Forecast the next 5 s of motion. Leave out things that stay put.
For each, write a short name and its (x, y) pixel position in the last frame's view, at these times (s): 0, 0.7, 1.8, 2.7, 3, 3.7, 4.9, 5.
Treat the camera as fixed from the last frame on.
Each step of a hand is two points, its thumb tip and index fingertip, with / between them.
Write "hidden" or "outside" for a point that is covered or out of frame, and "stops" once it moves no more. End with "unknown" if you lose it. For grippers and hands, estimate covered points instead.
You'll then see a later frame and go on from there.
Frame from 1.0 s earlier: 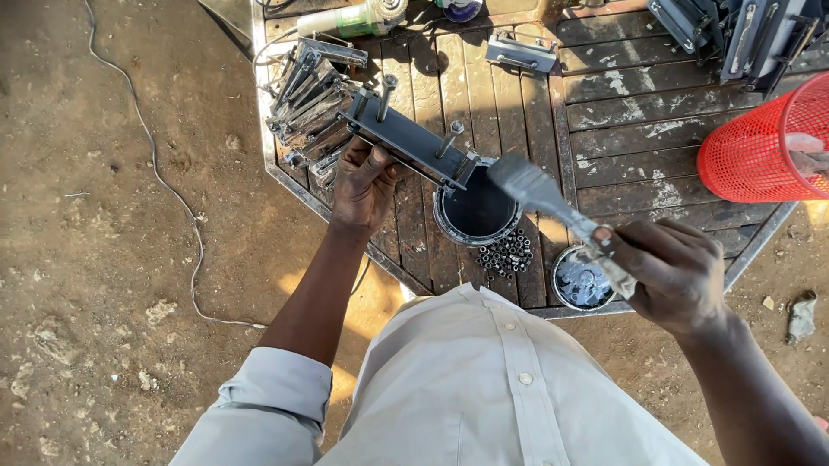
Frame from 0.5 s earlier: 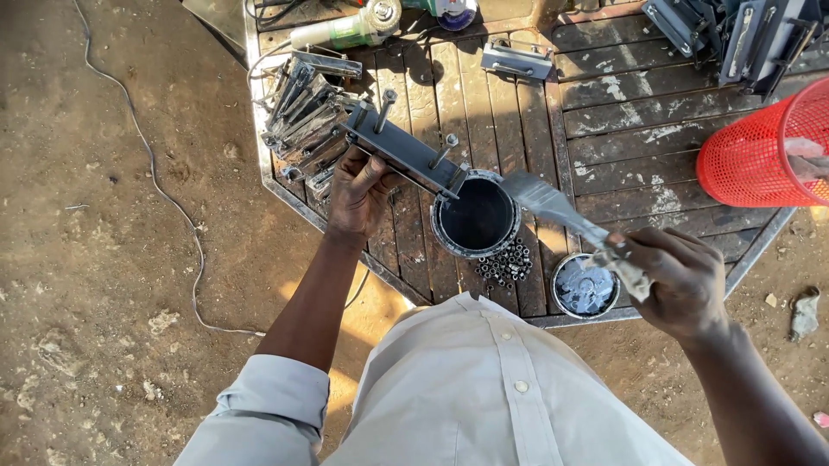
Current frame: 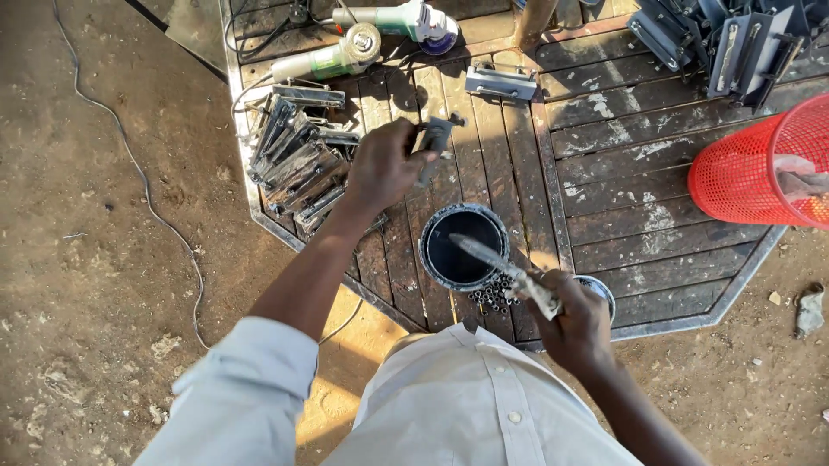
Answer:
gray painted metal bracket with bolts: (431, 145) (431, 75) (430, 97) stops
paintbrush with cloth-wrapped handle: (506, 269) (506, 239) (518, 239) (507, 302) (504, 311) (494, 320) (504, 313) (510, 310)
unpainted metal bracket with bolts: (367, 228) (367, 228) (367, 228) (367, 228) (367, 228) (367, 228) (371, 301) (369, 299)
left hand: (434, 155)/(416, 142) (453, 79)/(449, 61) (433, 110)/(411, 93) (374, 305)/(366, 296) (385, 324)/(378, 317) (356, 271)/(343, 261) (393, 276)/(390, 280) (383, 273)/(383, 275)
right hand: (529, 299)/(536, 286) (560, 281)/(528, 240) (535, 253)/(547, 251) (520, 311)/(530, 311) (515, 321)/(525, 321) (510, 331)/(519, 330) (515, 324)/(524, 328) (522, 320)/(532, 322)

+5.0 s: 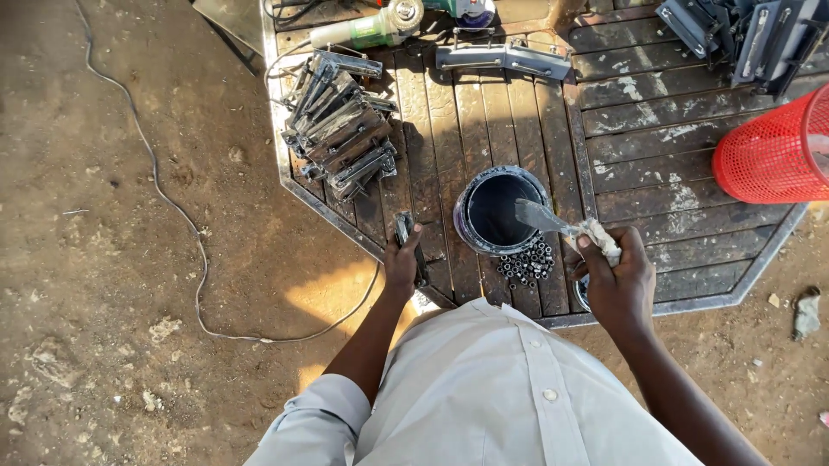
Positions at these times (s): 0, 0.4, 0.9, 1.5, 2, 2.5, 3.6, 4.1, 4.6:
paintbrush with cloth-wrapped handle: (567, 230) (567, 215) (559, 216) (545, 198) (522, 200) (515, 215) (516, 215) (520, 214) (515, 200)
unpainted metal bracket with bolts: (408, 243) (408, 235) (417, 226) (420, 226) (424, 223) (414, 226) (415, 238) (415, 235) (407, 225)
left hand: (422, 219)/(418, 226) (421, 242)/(395, 243) (422, 240)/(402, 230) (425, 257)/(401, 245) (435, 250)/(416, 249) (429, 254)/(413, 251) (437, 260)/(415, 254) (415, 231)/(406, 238) (393, 245)/(391, 227)
right hand: (582, 238)/(589, 242) (579, 220)/(586, 228) (577, 215)/(578, 219) (560, 196)/(571, 194) (531, 212)/(535, 198) (522, 220)/(527, 210) (522, 221)/(528, 211) (524, 219)/(529, 210) (523, 209)/(529, 201)

